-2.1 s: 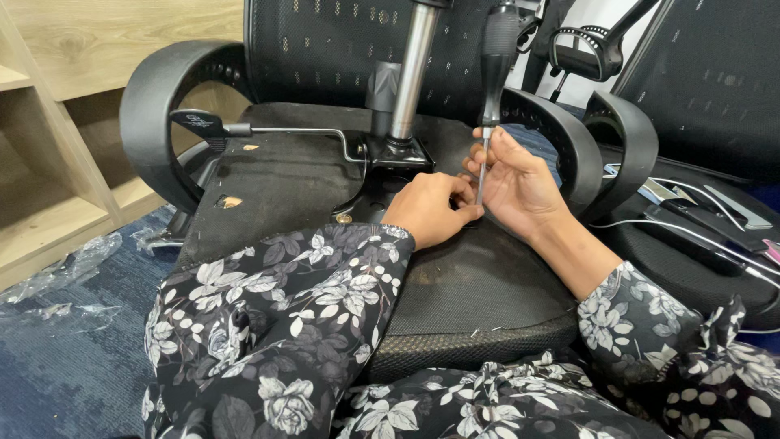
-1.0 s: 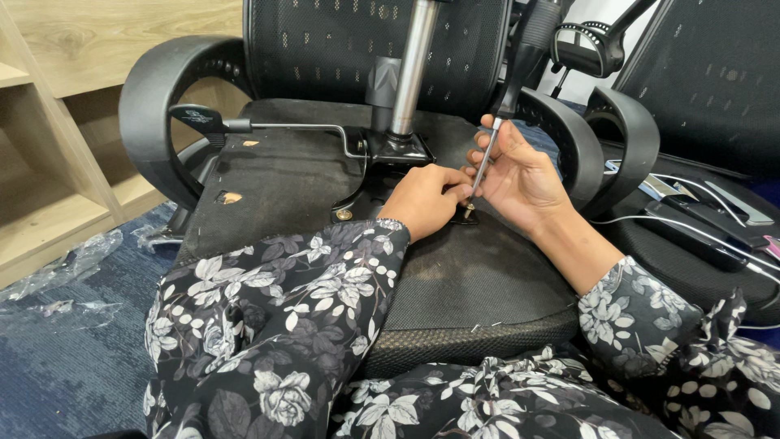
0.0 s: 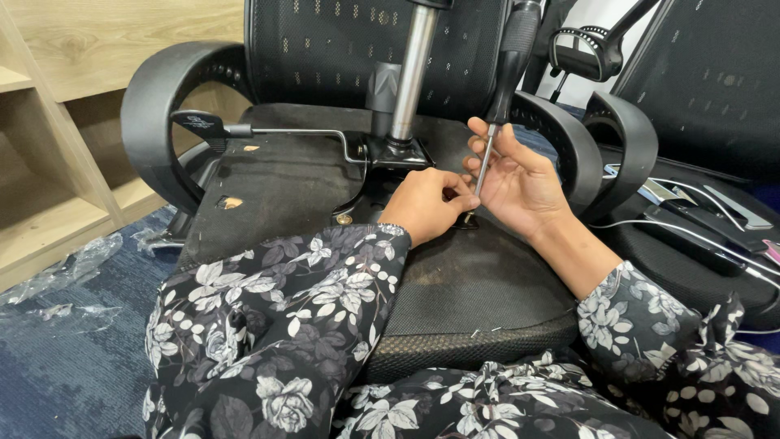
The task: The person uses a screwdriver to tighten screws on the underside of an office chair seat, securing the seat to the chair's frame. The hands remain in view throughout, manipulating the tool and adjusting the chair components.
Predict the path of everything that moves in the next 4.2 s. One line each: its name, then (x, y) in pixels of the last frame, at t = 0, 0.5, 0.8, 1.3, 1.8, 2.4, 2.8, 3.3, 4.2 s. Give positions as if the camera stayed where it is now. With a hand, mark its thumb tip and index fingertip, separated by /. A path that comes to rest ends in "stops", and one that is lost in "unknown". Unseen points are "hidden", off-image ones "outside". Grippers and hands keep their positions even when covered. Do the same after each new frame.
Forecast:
black-handled screwdriver: (500, 107) (506, 106) (509, 108) (555, 127) (541, 116) (490, 107) (465, 109) (452, 112) (459, 114)
right hand: (510, 126)/(475, 127) (511, 129)/(494, 134) (504, 134)/(490, 138) (495, 135)/(486, 141) (481, 145)/(471, 151) (484, 161)/(468, 145) (468, 154)/(458, 153) (608, 139)/(664, 121) (594, 164)/(610, 143)

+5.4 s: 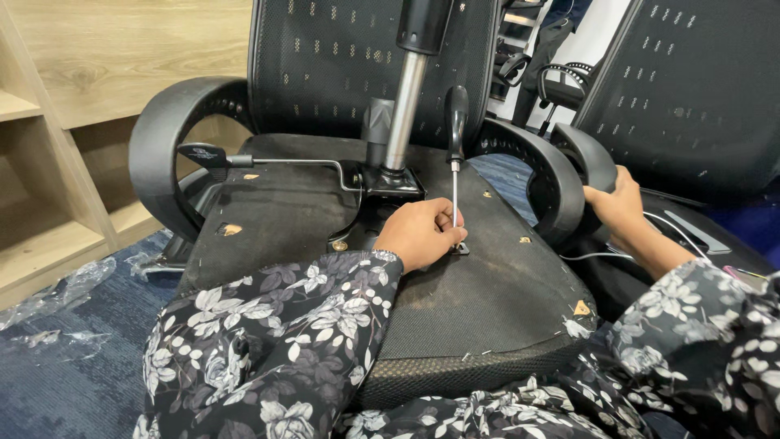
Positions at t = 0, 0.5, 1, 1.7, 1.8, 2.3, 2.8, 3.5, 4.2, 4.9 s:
black-handled screwdriver: (456, 155) (460, 157) (461, 157) (471, 158) (469, 158) (469, 158) (472, 159) (476, 159) (468, 157) (458, 151)
black mesh office chair: (676, 198) (663, 194) (657, 184) (660, 190) (665, 190) (680, 197) (661, 192) (654, 186) stops
right hand: (577, 189)/(596, 171) (612, 215)/(614, 191) (609, 187)/(623, 173) (631, 218)/(678, 211) (626, 220)/(672, 203) (727, 259)/(748, 233) (727, 231)/(728, 207) (736, 208)/(737, 193) (559, 191)/(574, 167) (458, 195)/(462, 179)

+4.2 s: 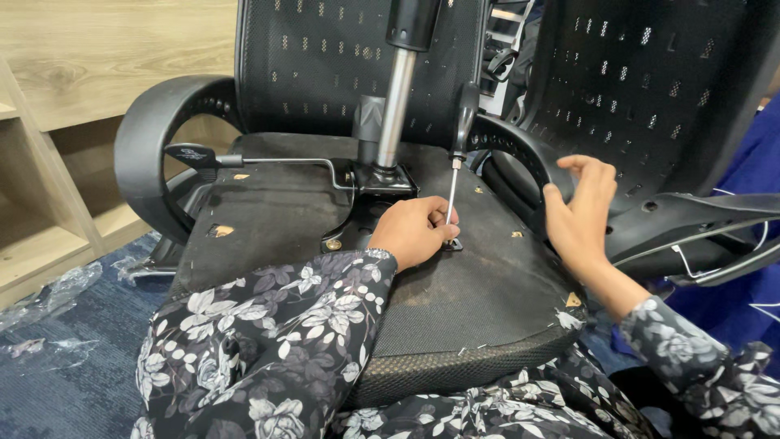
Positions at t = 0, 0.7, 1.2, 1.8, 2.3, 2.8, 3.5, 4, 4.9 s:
black-handled screwdriver: (458, 155) (448, 149) (442, 152) (452, 139) (460, 138) (463, 140) (468, 135) (464, 137) (485, 138)
left hand: (455, 233)/(451, 224) (458, 234)/(446, 222) (457, 244)/(449, 233) (446, 219)/(450, 220) (446, 225)/(453, 219) (448, 229)/(452, 221) (450, 222)/(455, 215) (453, 222)/(457, 218) (455, 229)/(459, 224)
right hand: (549, 187)/(564, 163) (449, 194)/(453, 177) (441, 183)/(443, 187) (450, 171)/(447, 170) (459, 169)/(453, 169) (461, 171)/(454, 171) (468, 171)/(457, 179) (470, 174)/(456, 182) (474, 170)/(466, 166)

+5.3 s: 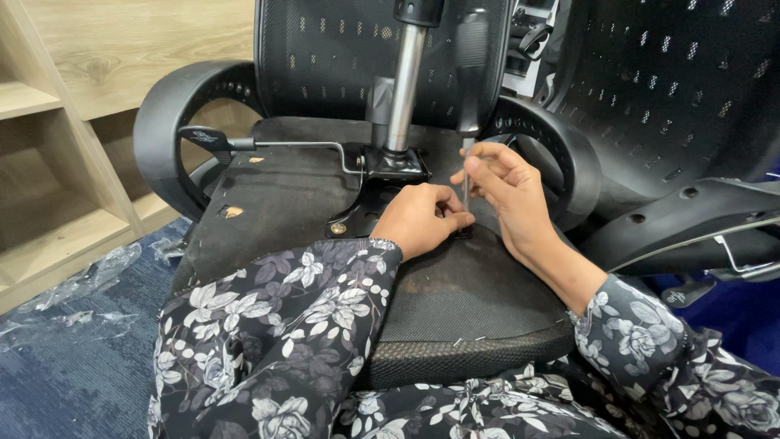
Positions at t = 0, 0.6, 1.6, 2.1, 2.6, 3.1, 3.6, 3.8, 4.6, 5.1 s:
black-handled screwdriver: (469, 117) (453, 130) (500, 132) (502, 131) (510, 124) (525, 126) (529, 115) (525, 118) (511, 125) (505, 120)
brass screw: hidden hidden hidden (458, 216) (460, 221) (462, 226) (464, 230) (465, 232) (464, 225) (464, 222)
left hand: (470, 221)/(455, 222) (467, 221)/(468, 212) (472, 226)/(457, 221) (462, 225)/(468, 214) (468, 231)/(453, 219) (461, 227)/(453, 219) (460, 222)/(462, 217) (467, 229)/(452, 223) (463, 225)/(460, 219) (469, 229)/(455, 216)
right hand: (473, 164)/(464, 157) (473, 161)/(462, 151) (489, 159)/(479, 152) (491, 156)/(476, 135) (494, 154)/(482, 132) (504, 151)/(489, 133) (505, 150)/(498, 143) (503, 149)/(496, 144) (495, 154)/(484, 150) (489, 154)/(482, 151)

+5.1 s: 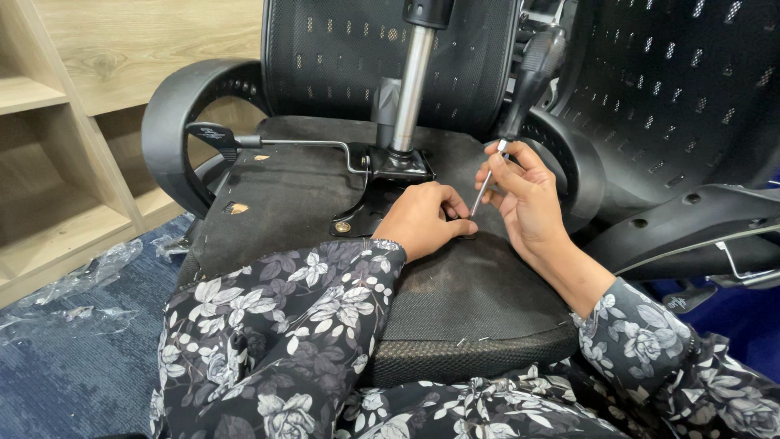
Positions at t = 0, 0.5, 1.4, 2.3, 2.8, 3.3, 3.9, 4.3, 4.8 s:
black-handled screwdriver: (513, 122) (508, 122) (502, 124) (511, 127) (507, 122) (484, 122) (506, 122) (501, 122) (485, 122)
left hand: (475, 231)/(460, 218) (463, 225)/(465, 212) (474, 230)/(462, 211) (471, 208)/(472, 201) (469, 205)/(471, 199) stops
right hand: (497, 156)/(490, 153) (496, 158)/(480, 145) (485, 166)/(484, 166) (485, 169)/(488, 171) (489, 167)/(473, 156) (478, 174)/(474, 173) (477, 173)/(487, 176) (491, 162)/(469, 154) (482, 166)/(476, 170)

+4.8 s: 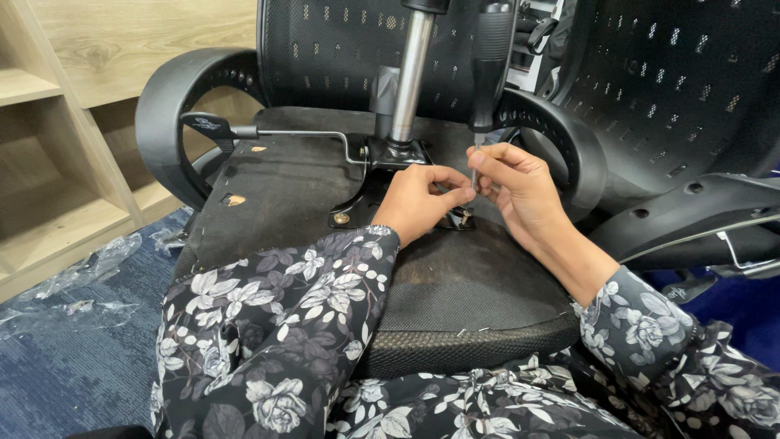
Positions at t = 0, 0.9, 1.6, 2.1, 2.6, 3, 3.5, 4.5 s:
black-handled screwdriver: (484, 110) (483, 109) (464, 113) (466, 112) (456, 128) (497, 112) (517, 103) (503, 108)
left hand: (472, 194)/(466, 187) (470, 191)/(467, 184) (469, 185)/(470, 182) (468, 186)/(465, 183) (466, 183)/(463, 175) (469, 180)/(470, 170) (486, 180)/(481, 169) (478, 186)/(479, 177)
right hand: (481, 155)/(475, 159) (485, 156)/(471, 154) (481, 157)/(450, 151) (475, 164)/(460, 163) (482, 164)/(479, 166) (499, 146)/(488, 153) (503, 145)/(484, 130) (496, 149)/(480, 145)

